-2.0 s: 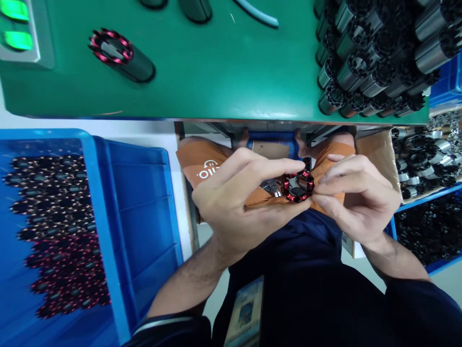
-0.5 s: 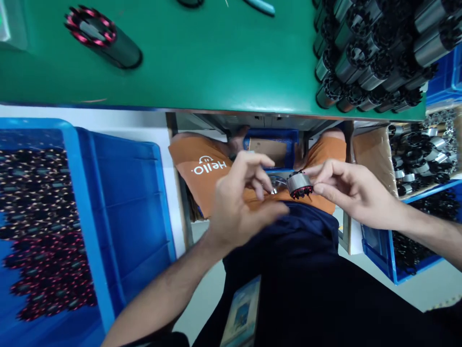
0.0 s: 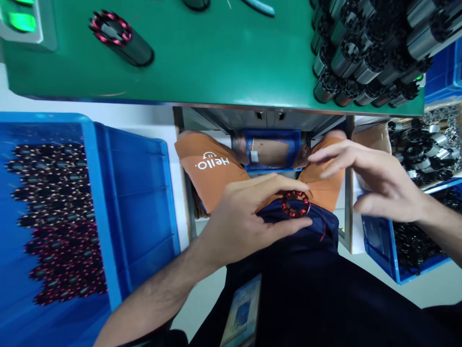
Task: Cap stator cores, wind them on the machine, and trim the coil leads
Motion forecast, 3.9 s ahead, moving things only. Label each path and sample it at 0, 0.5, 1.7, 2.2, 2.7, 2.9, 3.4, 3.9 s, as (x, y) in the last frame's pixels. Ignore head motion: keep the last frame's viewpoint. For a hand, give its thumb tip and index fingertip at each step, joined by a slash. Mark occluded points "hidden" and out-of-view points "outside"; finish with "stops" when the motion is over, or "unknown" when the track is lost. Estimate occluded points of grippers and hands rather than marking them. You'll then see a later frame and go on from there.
red-wound stator: (295, 204) (302, 200) (303, 183) (300, 172) (299, 168) (287, 160) (181, 32) (190, 44)
copper-wound stator: (196, 4) (196, 4) (196, 4) (196, 4) (196, 4) (196, 4) (196, 4) outside
left hand: (307, 211)/(310, 195) (299, 200)/(309, 184) (298, 188)/(313, 189) (298, 180)/(308, 181) (298, 176)/(309, 173) (286, 164)/(292, 148) (191, 34)/outside outside
right hand: (325, 208)/(319, 195) (306, 210)/(331, 211) (306, 203)/(317, 206) (316, 186)/(318, 191) (322, 196)/(327, 185) (324, 188)/(338, 183) (318, 193)/(314, 196) (319, 191)/(317, 189)

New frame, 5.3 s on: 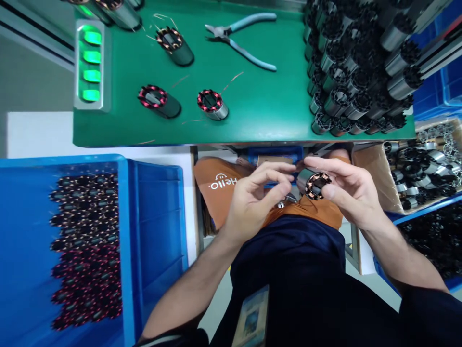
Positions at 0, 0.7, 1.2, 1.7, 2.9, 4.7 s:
copper-wound stator: (315, 184) (312, 192) (295, 205) (284, 193) (293, 200) (295, 205)
left hand: (294, 180)/(290, 189) (279, 192)/(265, 175) (307, 209)/(307, 181) (301, 200)/(295, 180) (293, 183)/(302, 203) (298, 211)/(304, 199)
right hand: (316, 191)/(301, 163) (310, 199)/(303, 160) (292, 209)/(292, 190) (292, 208)/(295, 196) (303, 208)/(308, 207) (322, 231)/(342, 209)

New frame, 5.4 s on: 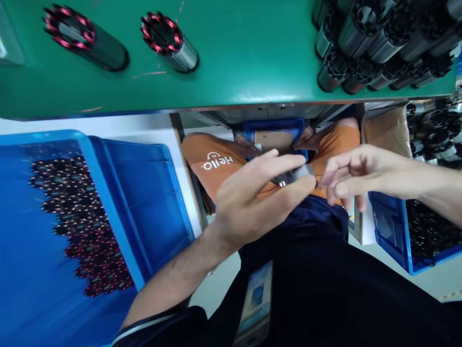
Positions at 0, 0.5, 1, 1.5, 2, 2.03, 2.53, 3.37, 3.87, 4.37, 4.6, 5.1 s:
copper-wound stator: (297, 176) (147, 101) (142, 62) stops
copper-wound stator: outside outside outside (274, 100) (313, 161) (311, 161) (331, 159) (308, 178) (307, 187) (289, 177) (289, 170) (284, 172)
left hand: (305, 187)/(312, 186) (186, 119)/(175, 113) (138, 6)/outside unknown

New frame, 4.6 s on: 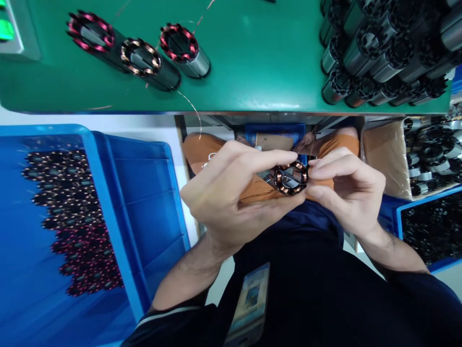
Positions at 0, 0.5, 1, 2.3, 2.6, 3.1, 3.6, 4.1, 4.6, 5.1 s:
copper-wound stator: (290, 177) (286, 178) (289, 183) (303, 193) (296, 193) (299, 192) (307, 195) (308, 200) (304, 200) (243, 205)
left hand: (342, 182)/(326, 149) (321, 182)/(298, 163) (312, 187)/(305, 173) (310, 207)/(314, 194) (304, 200)/(310, 191) (300, 199)/(310, 182) (304, 203)/(317, 188) (301, 205)/(316, 192) (295, 201)/(306, 199) (252, 206)/(250, 212)
right hand: (301, 192)/(307, 176) (301, 180)/(296, 164) (295, 181)/(296, 176) (306, 214)/(322, 215) (327, 208)/(343, 197) (327, 198)/(356, 202) (316, 205)/(340, 215) (317, 210)/(348, 212) (314, 224)/(338, 213) (243, 23)/outside

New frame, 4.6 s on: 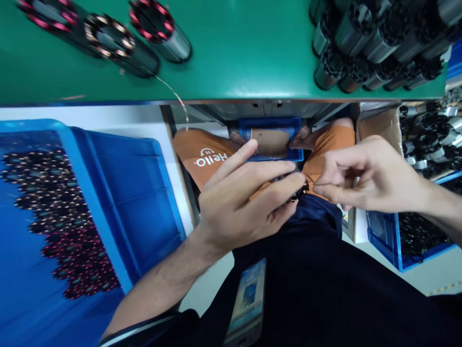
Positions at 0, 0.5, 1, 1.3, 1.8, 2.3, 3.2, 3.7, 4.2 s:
copper-wound stator: (299, 190) (241, 198) (215, 196) (212, 198) (238, 188) (233, 178) (248, 183) (236, 174) (262, 156)
blue-handled cutting pliers: hidden outside outside outside (283, 80) (327, 187) (290, 185) (292, 168) (288, 168)
left hand: (290, 193)/(301, 189) (247, 200)/(245, 205) (220, 196)/(219, 203) (221, 198)/(219, 204) (243, 190)/(243, 195) (259, 176)/(239, 181) (271, 176)/(252, 185) (261, 177)/(245, 180) (247, 145)/(257, 160)
right hand: (309, 213)/(334, 202) (227, 5)/outside outside outside (277, 118)/(269, 81) (318, 193)/(293, 165) (294, 196)/(265, 176) (294, 183)/(272, 165) (286, 174)/(273, 148)

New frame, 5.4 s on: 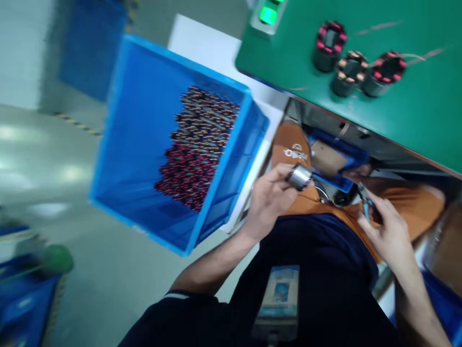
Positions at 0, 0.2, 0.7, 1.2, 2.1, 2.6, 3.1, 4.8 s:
red-wound stator: (329, 46) (329, 46) (329, 46) (329, 46) (375, 195) (372, 206) (369, 192) (222, 174)
copper-wound stator: (300, 177) (125, 163) (223, 164) hidden hidden hidden hidden hidden
blue-handled cutting pliers: (365, 203) (357, 206) (349, 197) (336, 201) (385, 226) (390, 225) (398, 217) (355, 182)
left hand: (296, 187)/(296, 178) (155, 177)/(141, 176) (230, 169)/(227, 170) (224, 137)/(208, 123) (388, 207)/(379, 206) (389, 223)/(377, 218) (388, 213)/(371, 203) (229, 178)/(226, 177)
right hand: (357, 212)/(360, 190) (353, 214)/(354, 195) (346, 207)/(348, 190) (338, 210)/(333, 191) (371, 232)/(375, 201) (373, 234)/(374, 201) (380, 225)/(377, 196) (351, 197)/(354, 176)

